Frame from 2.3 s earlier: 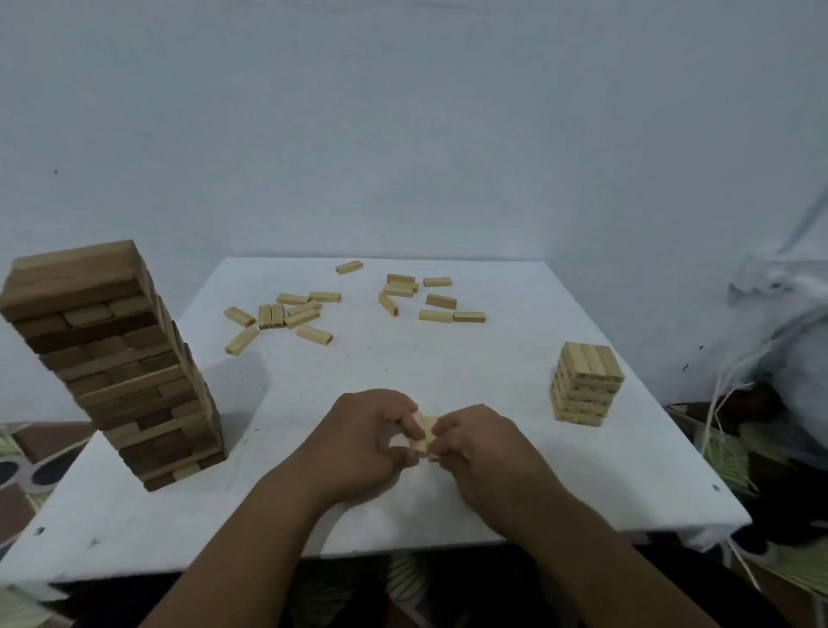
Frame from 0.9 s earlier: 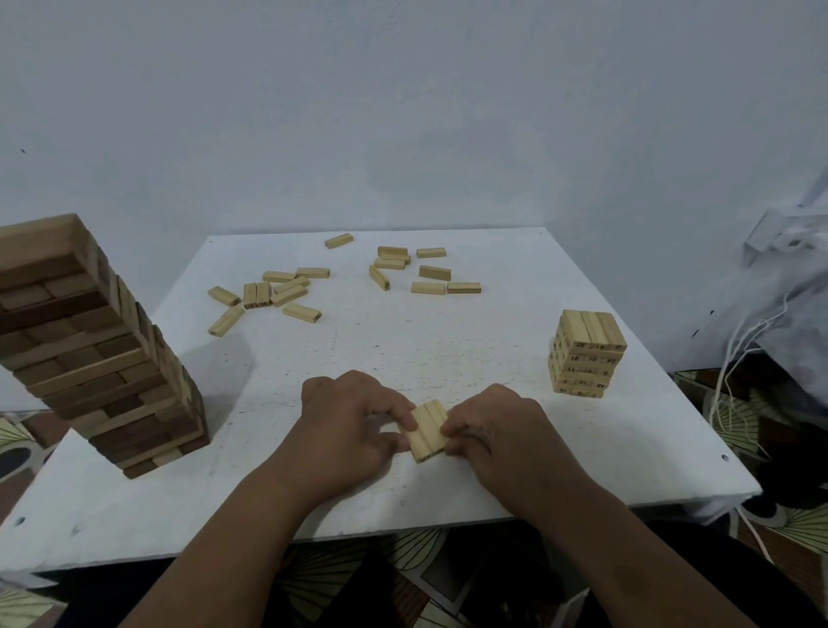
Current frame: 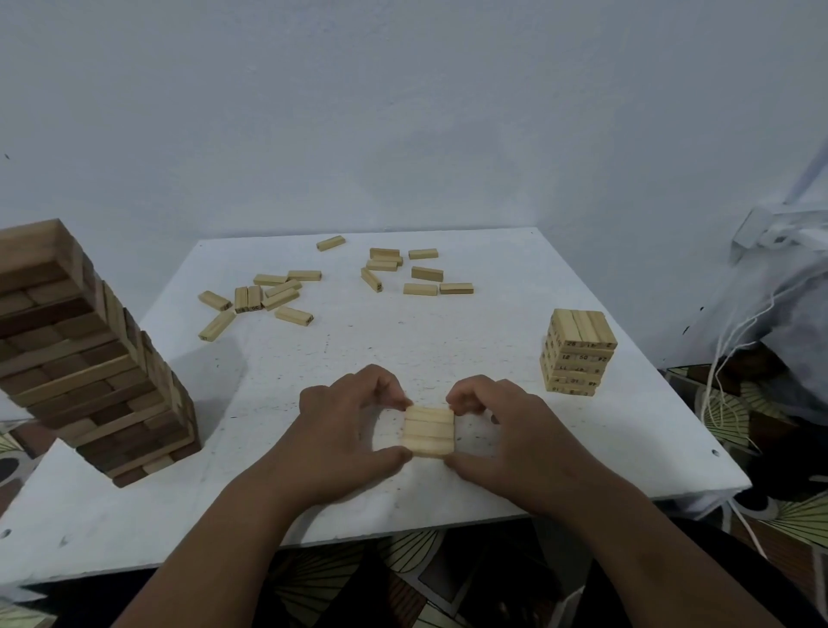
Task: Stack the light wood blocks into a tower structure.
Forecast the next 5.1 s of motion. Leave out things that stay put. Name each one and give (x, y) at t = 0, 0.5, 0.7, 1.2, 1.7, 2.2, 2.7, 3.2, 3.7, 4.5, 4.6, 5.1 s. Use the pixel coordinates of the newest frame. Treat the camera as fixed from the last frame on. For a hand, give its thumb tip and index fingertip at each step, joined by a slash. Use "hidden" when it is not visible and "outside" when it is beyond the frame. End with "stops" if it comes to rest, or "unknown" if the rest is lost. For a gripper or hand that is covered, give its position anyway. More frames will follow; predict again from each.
row of three light wood blocks: (428, 431) (490, 338) (544, 311) (593, 311) (587, 319) stops
light wood block: (371, 280) (371, 280) (371, 280) (371, 280) (371, 280) (371, 280) (372, 299) (373, 323) (375, 354) (374, 420) (376, 420) (388, 425)
light wood block: (420, 289) (420, 289) (420, 289) (420, 289) (420, 289) (420, 289) (420, 289) (413, 299) (409, 367) (403, 424) (401, 422) (408, 423)
light wood block: (457, 287) (457, 287) (457, 287) (457, 287) (457, 287) (457, 287) (457, 287) hidden hidden hidden hidden (441, 408)
left hand: (411, 455)/(402, 397) (467, 366)/(415, 315) (521, 335)/(466, 287) (577, 325)/(534, 279) (574, 334)/(532, 279) (536, 315)/(506, 266) (387, 304)/(390, 273) (396, 294)/(372, 281) (374, 364)/(382, 359) (374, 437)/(376, 428) (382, 437)/(379, 425) (405, 448)/(393, 413)
right hand: (442, 461)/(444, 403) (510, 364)/(526, 316) (568, 336)/(590, 295) (616, 331)/(649, 299) (609, 339)/(642, 301) (599, 320)/(618, 281) (434, 295)/(430, 272) (418, 300)/(420, 294) (418, 383)/(414, 385) (422, 438)/(410, 425) (413, 439)/(408, 427) (435, 430)/(436, 409)

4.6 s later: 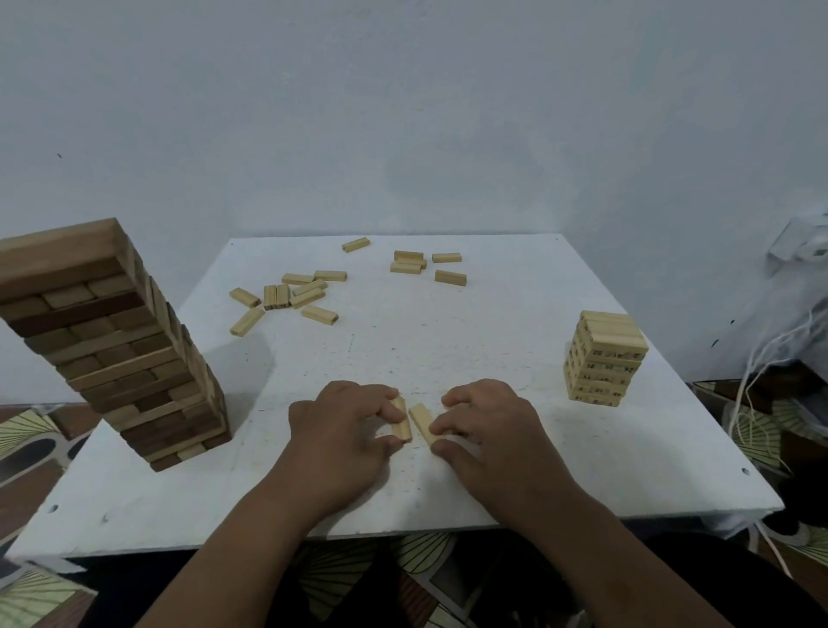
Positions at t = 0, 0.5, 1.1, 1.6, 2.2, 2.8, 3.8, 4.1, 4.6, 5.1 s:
light wood block: (400, 420) (412, 426) (417, 425) (417, 425) (417, 425) (449, 364) (602, 315) (597, 321) (602, 318) (597, 324)
light wood block: (424, 423) (431, 424) (433, 425) (432, 424) (433, 424) (467, 361) (626, 315) (620, 322) stops
light wood block: hidden (462, 411) (449, 423) (449, 423) (449, 423) (485, 359) (647, 317) (640, 323) (643, 323) (637, 326)
left hand: (405, 437)/(403, 425) (428, 449)/(417, 414) (430, 451)/(418, 424) (429, 452)/(417, 433) (428, 452)/(419, 431) (467, 388)/(434, 326) (625, 330)/(608, 262) (622, 338)/(608, 265) (639, 337)/(608, 255) (605, 325)/(590, 258)
right hand: (436, 441)/(430, 428) (458, 433)/(458, 412) (444, 443)/(443, 424) (441, 449)/(446, 426) (448, 445)/(438, 428) (494, 384)/(500, 371) (653, 334)/(684, 316) (648, 343)/(676, 317) (646, 342)/(678, 305) (644, 341)/(672, 306)

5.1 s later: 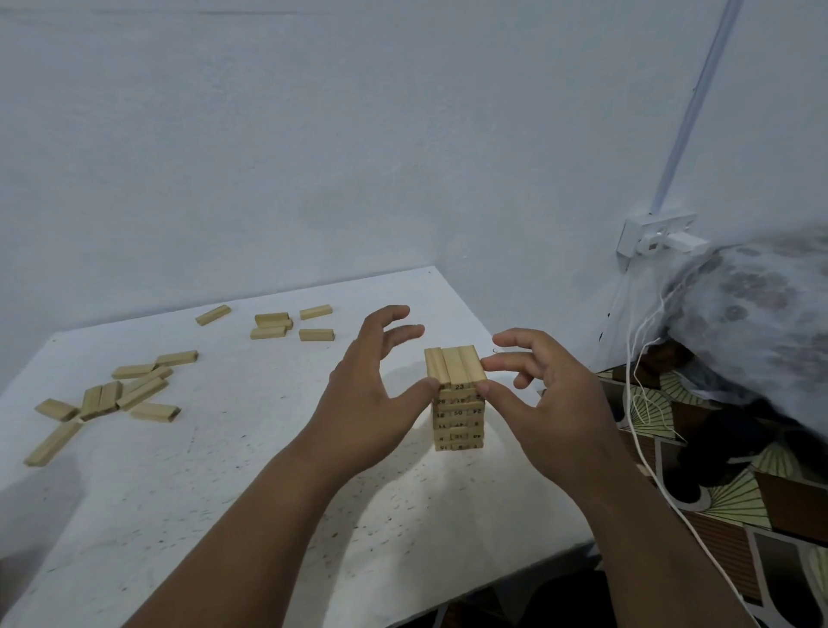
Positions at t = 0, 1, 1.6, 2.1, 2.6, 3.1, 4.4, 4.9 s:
light wood block: (212, 315) (212, 315) (225, 318) (236, 321) (228, 369) (214, 442) stops
light wood block: (272, 317) (272, 317) (272, 317) (282, 331) (280, 421) (252, 456) stops
light wood block: (317, 334) hidden hidden hidden hidden (307, 483) (297, 506) (300, 508)
light wood block: (268, 333) (268, 333) (268, 333) (285, 349) (279, 448) (232, 509) hidden (256, 524)
light wood block: (276, 325) (276, 325) (276, 325) (287, 339) (285, 434) (252, 480) (257, 477) (283, 512)
left hand: (437, 375)/(409, 308) (317, 372)/(321, 349) (248, 311)/(241, 290) (270, 330)/(265, 329) (261, 422)/(249, 381) (217, 526)/(245, 515) (244, 510)/(264, 463) (261, 526)/(280, 510)
right hand: (479, 382)/(495, 343) (351, 378)/(352, 344) (298, 327)/(296, 302) (295, 333)/(292, 335) (301, 426)/(289, 409) (322, 508)/(301, 474) (306, 524)/(296, 507) (312, 531)/(298, 517)

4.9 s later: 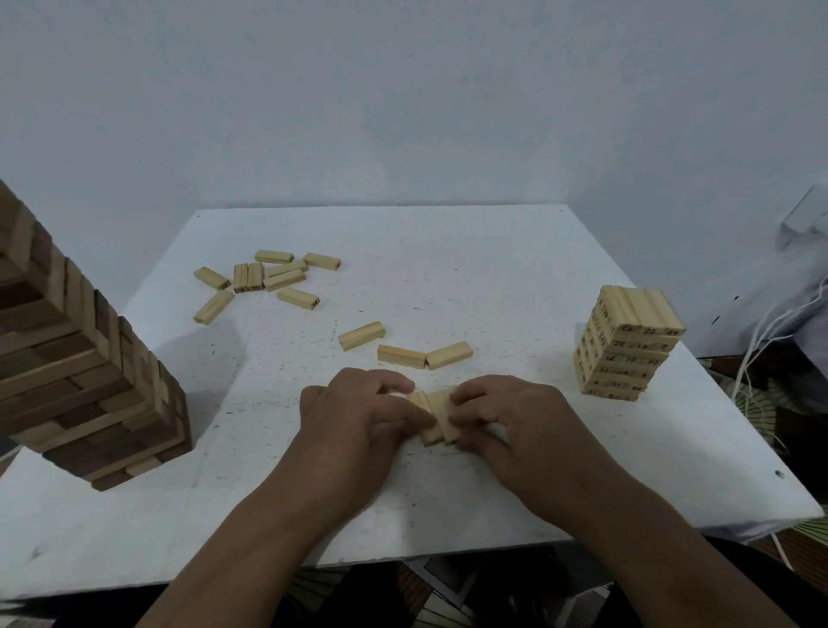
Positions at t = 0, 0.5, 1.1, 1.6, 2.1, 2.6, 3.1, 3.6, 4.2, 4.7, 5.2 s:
light wood block: (449, 414) (456, 409) (442, 412) (440, 406) (441, 410) (438, 409) (441, 394) (562, 265) (649, 281) (638, 286) (638, 286)
light wood block: (424, 418) (427, 425) (421, 433) (423, 435) (438, 445) (438, 444) (441, 428) (579, 307) (663, 309) (652, 313) (652, 313)
light wood block: (437, 414) (442, 417) (431, 422) (432, 421) (439, 427) (439, 426) (441, 411) (569, 285) (656, 294) (645, 299) (645, 299)
left hand: (415, 422)/(435, 412) (420, 436)/(426, 423) (428, 447)/(422, 440) (431, 445)/(421, 442) (414, 455)/(424, 419) (419, 456)/(428, 431) (430, 440)/(426, 397) (532, 326)/(484, 259) (639, 314)/(602, 245) (634, 316)/(582, 225) (427, 363)/(434, 333)
right hand: (460, 439)/(446, 423) (454, 436)/(448, 429) (434, 466)/(441, 433) (426, 469)/(441, 438) (455, 467)/(451, 409) (460, 459)/(457, 424) (466, 444)/(461, 401) (603, 329)/(631, 278) (690, 322)/(742, 276) (681, 325)/(744, 273) (486, 378)/(489, 318)

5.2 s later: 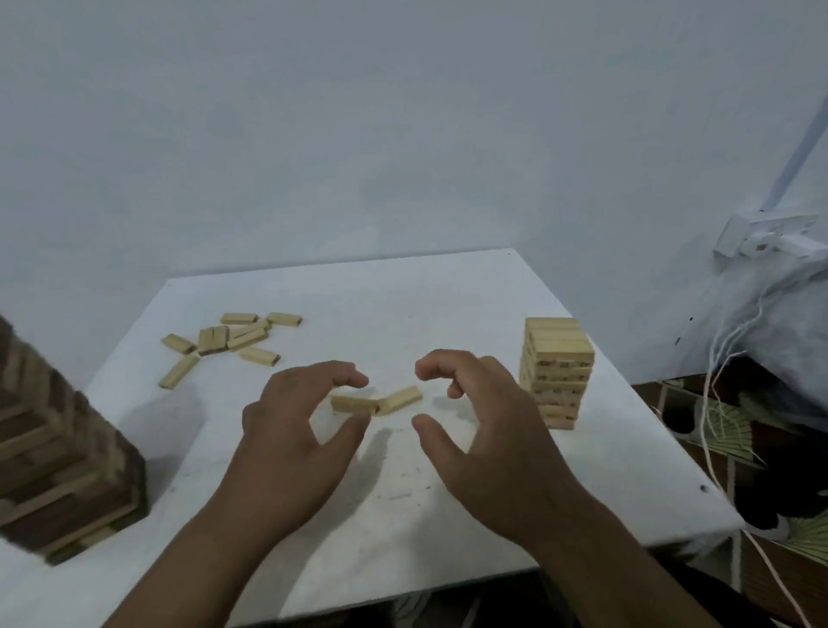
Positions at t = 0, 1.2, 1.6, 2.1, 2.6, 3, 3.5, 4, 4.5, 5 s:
light wood block: hidden (363, 430) (385, 402) (384, 417) (379, 452) (374, 450) (377, 453) (383, 404) (505, 317) (546, 326)
light wood block: (353, 404) (353, 404) (400, 397) (395, 404) (395, 446) (391, 451) (395, 451) (401, 400) (522, 314) (562, 326)
light wood block: (400, 399) (438, 397) (413, 409) (413, 408) (414, 448) (408, 447) (411, 448) (417, 394) (545, 310) (587, 325)
left hand: (366, 410)/(369, 382) (352, 428)/(363, 423) (368, 403)/(383, 405) (357, 417)/(401, 396) (346, 448)/(382, 423) (391, 480)/(373, 392) (397, 483)/(377, 389) (402, 439)/(368, 352) (526, 351)/(497, 251) (563, 352)/(544, 262)
right hand: (416, 420)/(414, 366) (425, 422)/(441, 413) (398, 422)/(403, 393) (406, 424)/(396, 405) (403, 481)/(395, 401) (400, 479)/(379, 406) (411, 471)/(408, 437) (424, 417)/(425, 400) (559, 334)/(563, 314) (594, 341)/(607, 317)

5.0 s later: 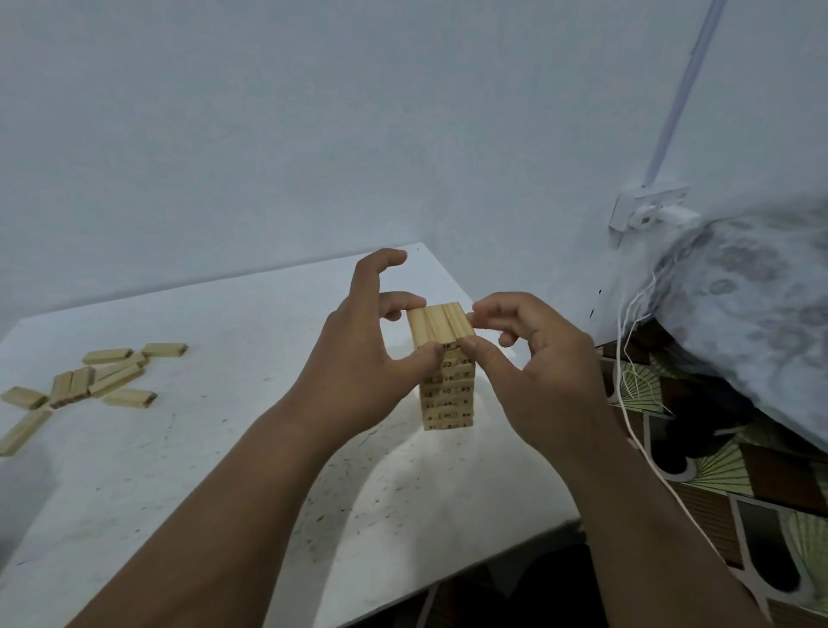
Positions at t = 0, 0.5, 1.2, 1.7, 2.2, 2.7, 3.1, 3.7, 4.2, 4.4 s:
bunch of loose light wood blocks: (93, 381) (93, 381) (93, 381) (93, 381) (157, 367) (223, 421) (227, 479) (220, 471) stops
left hand: (440, 352)/(406, 261) (445, 348)/(393, 248) (246, 377)/(232, 337) (122, 354)/(65, 344) (187, 352)/(157, 339) (263, 427)/(247, 382) (195, 477)/(206, 446) (220, 534)/(238, 527) (228, 556)/(238, 530) (229, 554)/(239, 534)
right hand: (466, 337)/(474, 312) (464, 345)/(476, 305) (268, 400)/(265, 362) (173, 363)/(166, 345) (208, 356)/(203, 339) (273, 406)/(259, 407) (304, 478)/(282, 452) (270, 541)/(253, 550) (269, 554)/(258, 543) (266, 537)/(253, 543)

